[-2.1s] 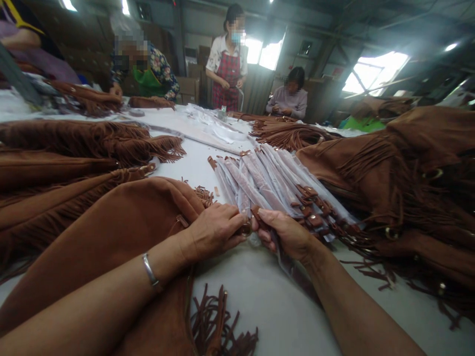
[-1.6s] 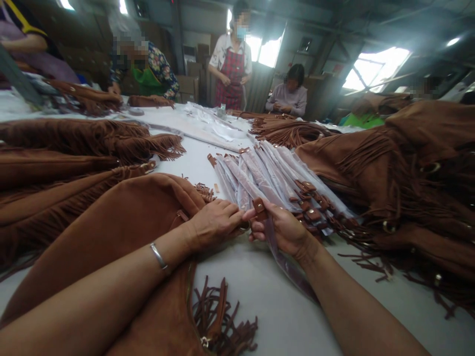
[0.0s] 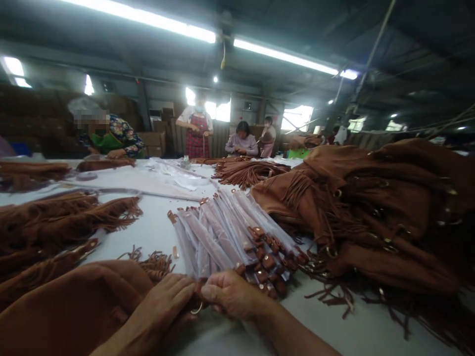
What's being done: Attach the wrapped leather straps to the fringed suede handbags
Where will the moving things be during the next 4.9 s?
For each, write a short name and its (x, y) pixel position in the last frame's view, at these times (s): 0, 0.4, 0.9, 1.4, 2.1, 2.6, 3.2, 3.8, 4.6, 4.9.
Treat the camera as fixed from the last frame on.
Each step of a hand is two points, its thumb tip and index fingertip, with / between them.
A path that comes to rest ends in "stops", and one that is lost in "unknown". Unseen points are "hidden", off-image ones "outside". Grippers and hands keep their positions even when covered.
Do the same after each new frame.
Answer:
brown fringed suede handbag: (74, 314) outside outside outside outside outside outside outside outside outside
plastic-wrapped leather strap: (241, 311) (257, 344) outside outside outside outside outside outside outside outside
left hand: (196, 313)/(204, 292) (197, 315)/(201, 297) (191, 322)/(193, 305) (191, 330)/(191, 309) (187, 342)/(199, 307) (196, 344)/(194, 315) (199, 345)/(199, 312) (199, 318)/(195, 291) (192, 327)/(187, 311) (198, 348)/(189, 322)
right hand: (200, 289)/(209, 302) (199, 286)/(210, 299) (196, 286)/(208, 297) (198, 285)/(206, 294) (198, 294)/(213, 301) (201, 297)/(218, 305) (205, 315)/(220, 323) (197, 302)/(217, 315) (195, 310)/(208, 325) (200, 319)/(208, 332)

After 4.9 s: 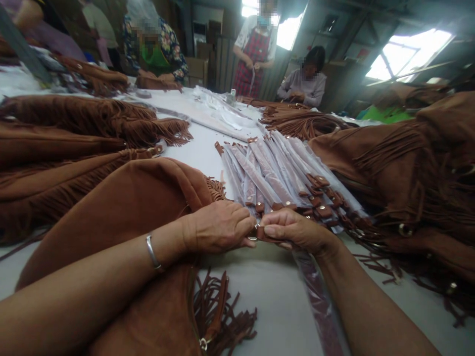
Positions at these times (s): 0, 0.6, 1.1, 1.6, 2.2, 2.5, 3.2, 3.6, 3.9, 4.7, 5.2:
brown fringed suede handbag: (130, 227) (134, 227) (133, 224) (133, 227) (149, 263) (134, 274) (82, 312) (82, 312) (119, 264) (154, 222) (158, 222)
plastic-wrapped leather strap: (317, 295) (318, 295) (318, 292) (316, 291) (291, 270) (308, 313) (269, 298) (260, 299) (283, 271) (274, 251) (277, 260)
left hand: (259, 248)/(247, 229) (251, 221)/(242, 209) (251, 227)/(248, 209) (250, 220)/(245, 205) outside/(248, 349) unknown
right hand: (266, 230)/(265, 241) (256, 214)/(260, 227) (263, 212)/(268, 228) (260, 206)/(258, 221) outside/(287, 342) outside/(312, 352) (285, 321)/(272, 297) (236, 299)/(234, 303) (231, 300)/(236, 313) (258, 230)/(259, 240) (257, 236)/(261, 252)

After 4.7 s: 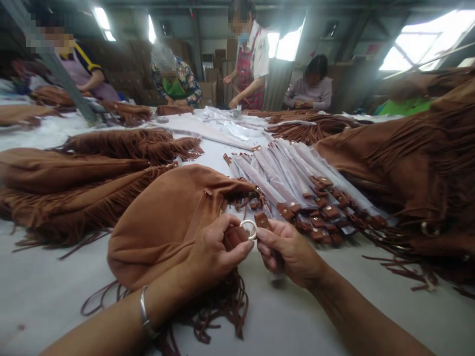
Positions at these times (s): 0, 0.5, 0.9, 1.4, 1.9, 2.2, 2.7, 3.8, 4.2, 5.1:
brown fringed suede handbag: (171, 222) (174, 222) (173, 225) (176, 225) (175, 226) (171, 226) (172, 229) (163, 233) (166, 230) (163, 228)
plastic-wrapped leather strap: (273, 247) (277, 256) (275, 252) (278, 252) (287, 265) (282, 263) (280, 263) (271, 247) (272, 242) (270, 236)
left hand: (250, 242)/(242, 230) (255, 267)/(252, 251) (253, 258)/(250, 239) (262, 263)/(254, 243) (264, 276)/(251, 260) (266, 279)/(254, 263) (261, 289)/(258, 269) (257, 311)/(261, 283) (262, 304)/(254, 279) (262, 308)/(250, 284)
right hand: (257, 228)/(261, 238) (257, 234)/(263, 249) (261, 233)/(261, 243) (260, 237)/(266, 248) (269, 240)/(274, 259) (269, 241)/(274, 262) (266, 244)/(277, 269) (266, 284)/(279, 304) (267, 279)/(277, 295) (266, 275)/(271, 290)

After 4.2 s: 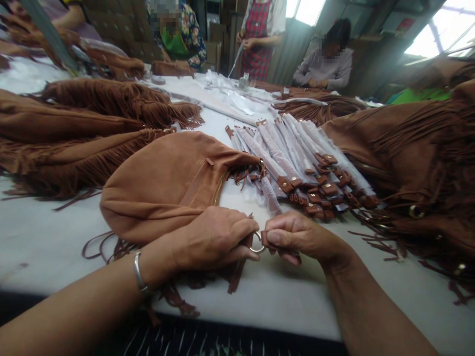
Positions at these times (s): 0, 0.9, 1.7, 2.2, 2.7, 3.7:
brown fringed suede handbag: (169, 184) (165, 183) (174, 183) (173, 179) (172, 175) (169, 190)
plastic-wrapped leather strap: (275, 208) (273, 202) (278, 216) (283, 207) (288, 197) (280, 208)
left hand: (260, 258)/(253, 239) (259, 262)/(248, 243) (256, 274)/(248, 251) unknown
right hand: (268, 237)/(274, 253) (266, 235)/(268, 249) (259, 264)/(275, 277) unknown

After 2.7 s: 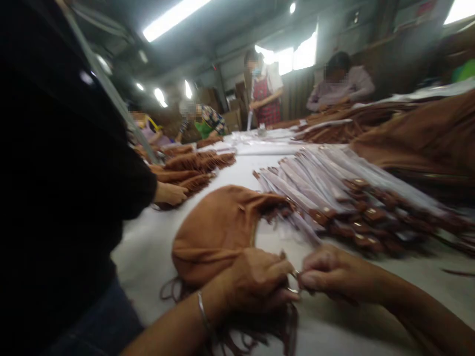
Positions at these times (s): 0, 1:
brown fringed suede handbag: (217, 229) (216, 242)
plastic-wrapped leather strap: (312, 237) (310, 250)
left hand: (303, 314)/(290, 288) (301, 317)/(296, 296)
right hand: (304, 289)/(320, 307) (312, 302)/(318, 318)

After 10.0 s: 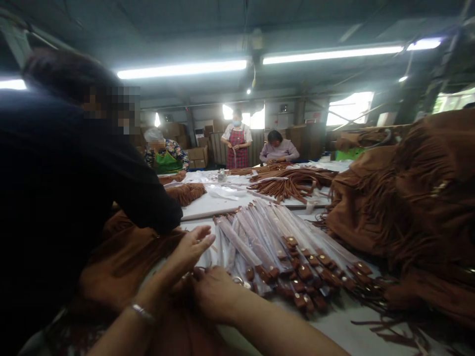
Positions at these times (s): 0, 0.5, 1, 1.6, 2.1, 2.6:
brown fringed suede handbag: (186, 326) (188, 330) (208, 278) (192, 348) stops
plastic-wrapped leather strap: hidden (243, 257) (235, 250) (227, 242) (253, 292) (253, 289)
left hand: (214, 243)/(214, 245) (205, 266)/(207, 267) (203, 259)/(205, 259) (198, 233)/(213, 237) (228, 258)/(232, 259) (233, 260)/(241, 265)
right hand: (193, 299)/(189, 287) (225, 239)/(225, 245) (217, 246)/(212, 244) (230, 250)/(223, 251) (280, 326)/(265, 296) (259, 313)/(253, 309)

